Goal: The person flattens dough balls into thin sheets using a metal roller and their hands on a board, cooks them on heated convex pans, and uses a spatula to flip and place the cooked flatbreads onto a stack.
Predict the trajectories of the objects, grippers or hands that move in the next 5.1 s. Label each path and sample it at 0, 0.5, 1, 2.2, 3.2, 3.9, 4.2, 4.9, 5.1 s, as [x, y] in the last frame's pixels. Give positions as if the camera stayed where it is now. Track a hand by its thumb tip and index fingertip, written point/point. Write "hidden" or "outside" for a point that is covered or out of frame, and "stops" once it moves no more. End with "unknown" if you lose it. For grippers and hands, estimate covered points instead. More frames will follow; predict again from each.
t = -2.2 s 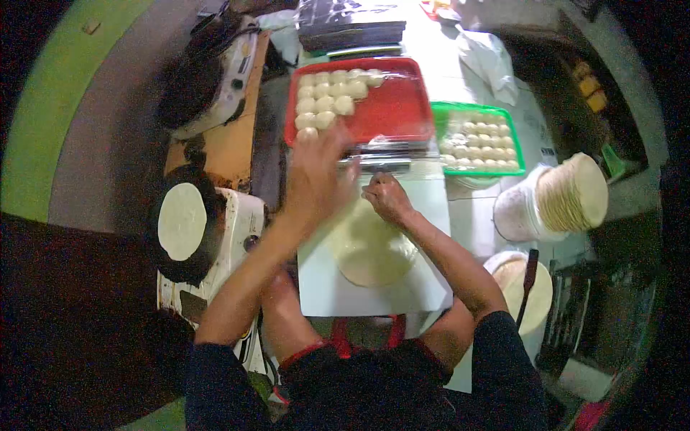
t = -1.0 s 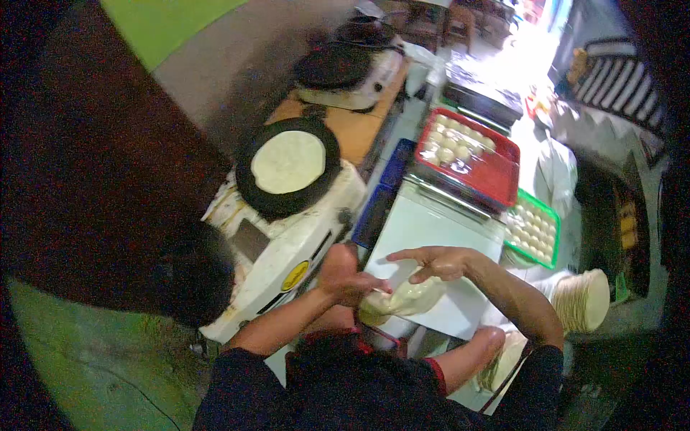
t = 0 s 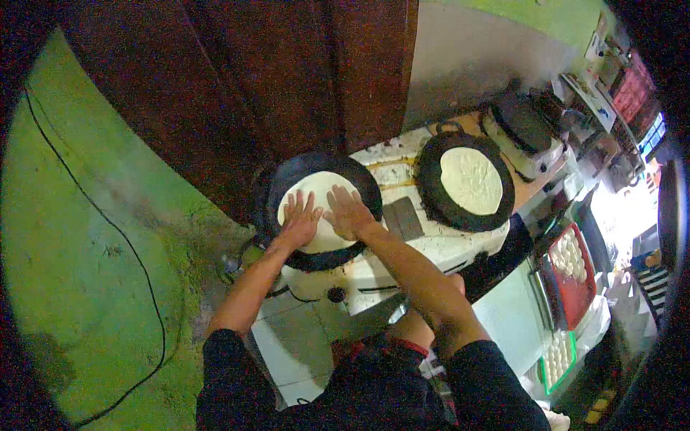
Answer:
dough ball / sheet: hidden hidden hidden [548, 295] [505, 334] stops
metal rolling pin: [541, 298] [541, 298] [541, 298] [541, 298] [541, 298] [501, 336] [508, 329] stops
clear plastic sheet: [564, 280] [564, 280] [564, 280] [516, 316] [498, 333] [490, 339] stops
left hand: [317, 209]/[309, 190] [286, 202]/[268, 181] [528, 261]/[518, 240] [535, 272]/[536, 272] [489, 312]/[494, 308] [460, 355]/[466, 355] [462, 353]/[466, 353] [458, 354]/[465, 355] [456, 352]/[463, 352]
right hand: [323, 211]/[327, 191] [315, 263]/[318, 245] [532, 321]/[529, 316] [549, 295]/[554, 291] [510, 367]/[514, 360] [493, 337]/[510, 322] [499, 330]/[515, 317] [510, 329]/[520, 318] [516, 327]/[526, 318]

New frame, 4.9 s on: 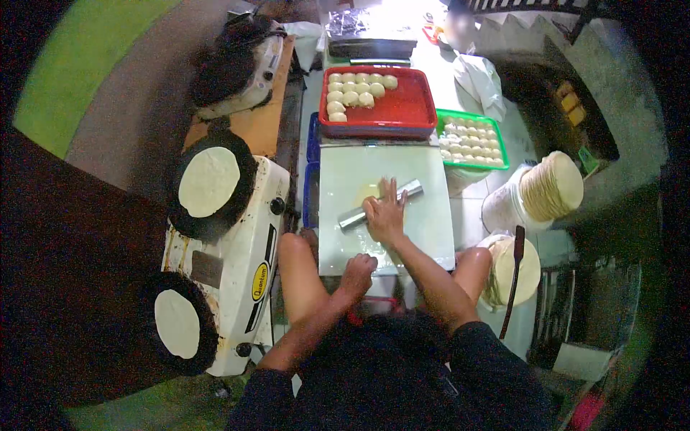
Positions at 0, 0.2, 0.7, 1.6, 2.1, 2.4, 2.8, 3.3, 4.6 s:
metal rolling pin: [381, 205] [381, 199] [378, 189] [395, 191] [373, 148] stops
long dark spatula: [514, 278] [514, 278] [514, 278] [514, 278] [514, 278] [514, 272] [424, 192] [270, 177] [288, 201]
left hand: [367, 273]/[372, 268] [367, 272]/[371, 265] [367, 274]/[371, 267] [372, 273]/[372, 269] [392, 199]/[394, 176] [401, 202]/[399, 179] [368, 232]/[356, 205] [284, 269]/[270, 256] [203, 172]/[197, 188]
right hand: [372, 209]/[368, 192] [372, 203]/[370, 185] [368, 191]/[372, 158] [383, 198]/[376, 177] [494, 204]/[511, 188] [500, 315]/[521, 307] [455, 255]/[454, 240] [300, 186]/[290, 179] [328, 218]/[316, 209]

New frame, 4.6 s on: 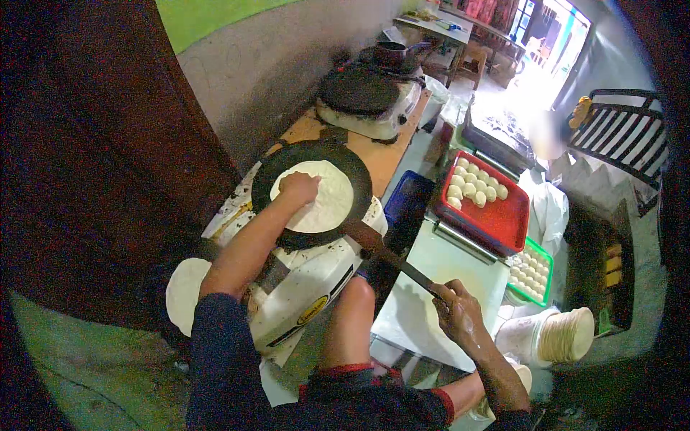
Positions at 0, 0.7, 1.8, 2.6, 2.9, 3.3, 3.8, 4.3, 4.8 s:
round flatbread: [316, 196] [461, 264] [509, 384] stops
dough ball / sheet: [458, 305] [458, 305] [458, 305] [458, 305] [458, 305] [457, 304] [452, 304] [431, 322] [304, 165]
long dark spatula: [395, 260] [477, 310] [510, 393] stops
clear plastic sheet: [444, 307] [444, 307] [444, 307] [436, 304] [472, 250] [479, 209] stops
left hand: [320, 179]/[301, 188] [431, 272]/[429, 273] [480, 412]/[497, 404] [434, 321]/[438, 312] [500, 211]/[505, 201] [456, 277]/[462, 261] [454, 272]/[448, 273] [413, 303]/[411, 313] [294, 192]/[292, 187]
right hand: [439, 302]/[434, 289] [489, 332]/[492, 322] [503, 428]/[502, 428] [510, 390]/[509, 390] [492, 299]/[491, 299] [465, 268]/[465, 267] [472, 285]/[458, 279] [448, 299]/[432, 275] [344, 182]/[326, 171]

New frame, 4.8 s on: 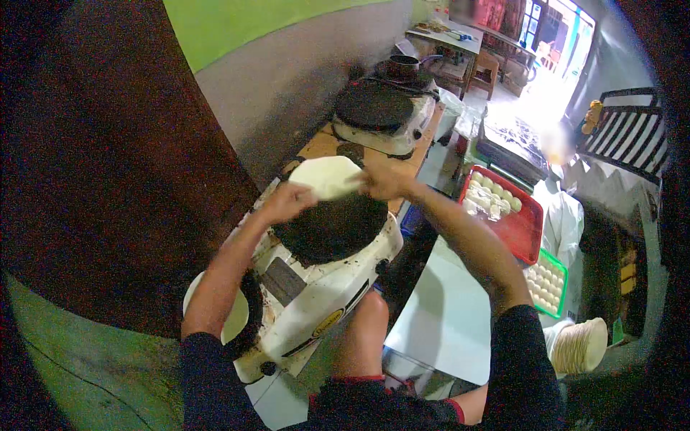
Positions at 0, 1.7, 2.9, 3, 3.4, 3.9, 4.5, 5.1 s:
dough ball / sheet: [326, 178] [329, 204] stops
dough ball / sheet: [471, 221] [471, 221] [465, 320] [462, 318] [462, 317] [470, 317] stops
metal rolling pin: [488, 263] [488, 263] [488, 263] [488, 263] [488, 263] [488, 263] [462, 320] [472, 302]
clear plastic sheet: [501, 219] [481, 276] [478, 290] [492, 282] [518, 283] [474, 323] [458, 324] [462, 324]
left hand: [315, 205]/[313, 200] [456, 246]/[435, 239] [486, 261]/[487, 253] [502, 247]/[502, 240] [509, 271]/[512, 264] [430, 343]/[432, 339] [426, 365]/[428, 362] [429, 366]/[433, 365]
right hand: [366, 196]/[348, 184] [534, 282]/[543, 271] [469, 321]/[474, 309] [463, 319]/[473, 303] [447, 310]/[468, 288] [522, 321]/[523, 314] [449, 325]/[457, 304] [458, 305]/[470, 290]

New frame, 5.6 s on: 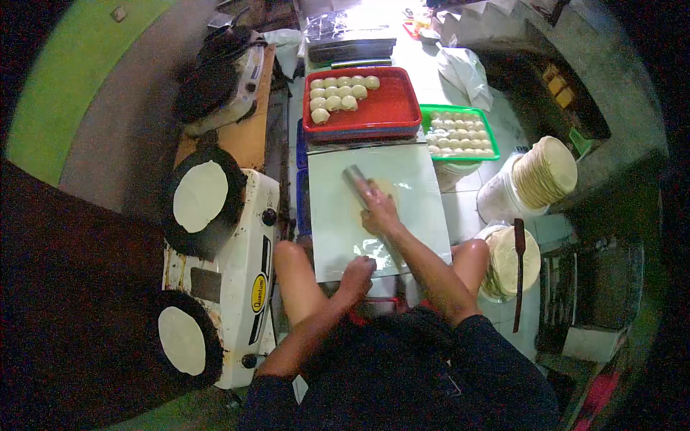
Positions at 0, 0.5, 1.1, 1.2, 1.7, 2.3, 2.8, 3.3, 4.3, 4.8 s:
metal rolling pin: [372, 210] [378, 198] [368, 203] [372, 202] [373, 197] [366, 148] stops
long dark spatula: [520, 273] [520, 273] [520, 273] [520, 273] [520, 273] [520, 273] [520, 264] [271, 256] [195, 357] [231, 309]
left hand: [365, 277]/[370, 271] [368, 272]/[369, 268] [364, 278]/[368, 267] [365, 278]/[369, 267] [369, 277]/[370, 269] [380, 225]/[384, 203] [396, 205]/[389, 181] [305, 282]/[292, 266] [230, 362]/[230, 351] [172, 330]/[167, 336]
right hand: [361, 206]/[361, 183] [365, 203]/[366, 183] [361, 203]/[360, 171] [360, 210]/[351, 184] [379, 218]/[365, 199] [399, 164]/[403, 142] [512, 303]/[529, 292] [335, 279]/[322, 270] [217, 345]/[208, 343] [262, 310]/[250, 306]

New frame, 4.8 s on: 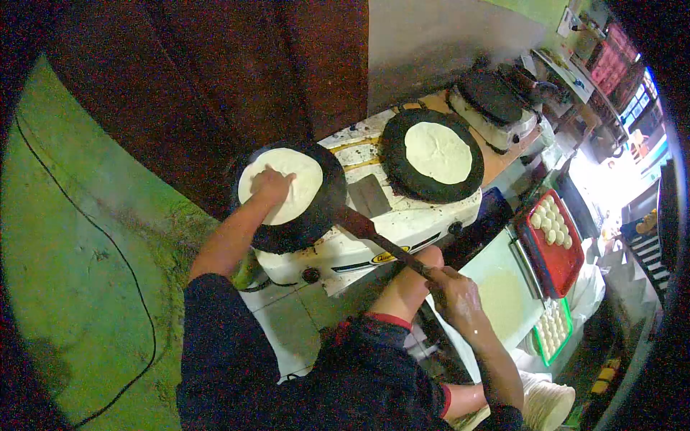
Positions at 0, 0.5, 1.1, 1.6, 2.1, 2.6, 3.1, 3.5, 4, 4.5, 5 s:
round dough sheet: [281, 185] [294, 190] [535, 381] [484, 428] [471, 422] [471, 422] [471, 422] [471, 422] [471, 422] [471, 422] hidden
dough ball / sheet: [499, 302] [499, 302] [499, 302] [499, 302] [499, 302] [499, 302] [499, 302] [497, 312] [498, 316] [491, 331] [372, 192]
long dark spatula: [386, 245] [333, 214] [507, 415] outside outside outside outside outside hidden hidden hidden
clear plastic sheet: [494, 304] [494, 304] [494, 304] [494, 304] [494, 304] [494, 304] [528, 290] [554, 254] stops
left hand: [294, 179]/[278, 173] [271, 160]/[261, 171] [524, 349]/[522, 349] [494, 409]/[486, 412] outside [462, 333]/[473, 328] [565, 267]/[572, 259] [528, 289]/[534, 281] [509, 294]/[513, 290] [492, 310]/[483, 316] [359, 166]/[358, 170]
right hand: [434, 286]/[429, 273] [344, 230]/[338, 217] [501, 429]/[509, 424] outside outside [458, 426]/[462, 427] [523, 342]/[519, 343] [523, 288]/[522, 287] [525, 312]/[519, 303] [516, 327]/[510, 301] [406, 188]/[387, 153]

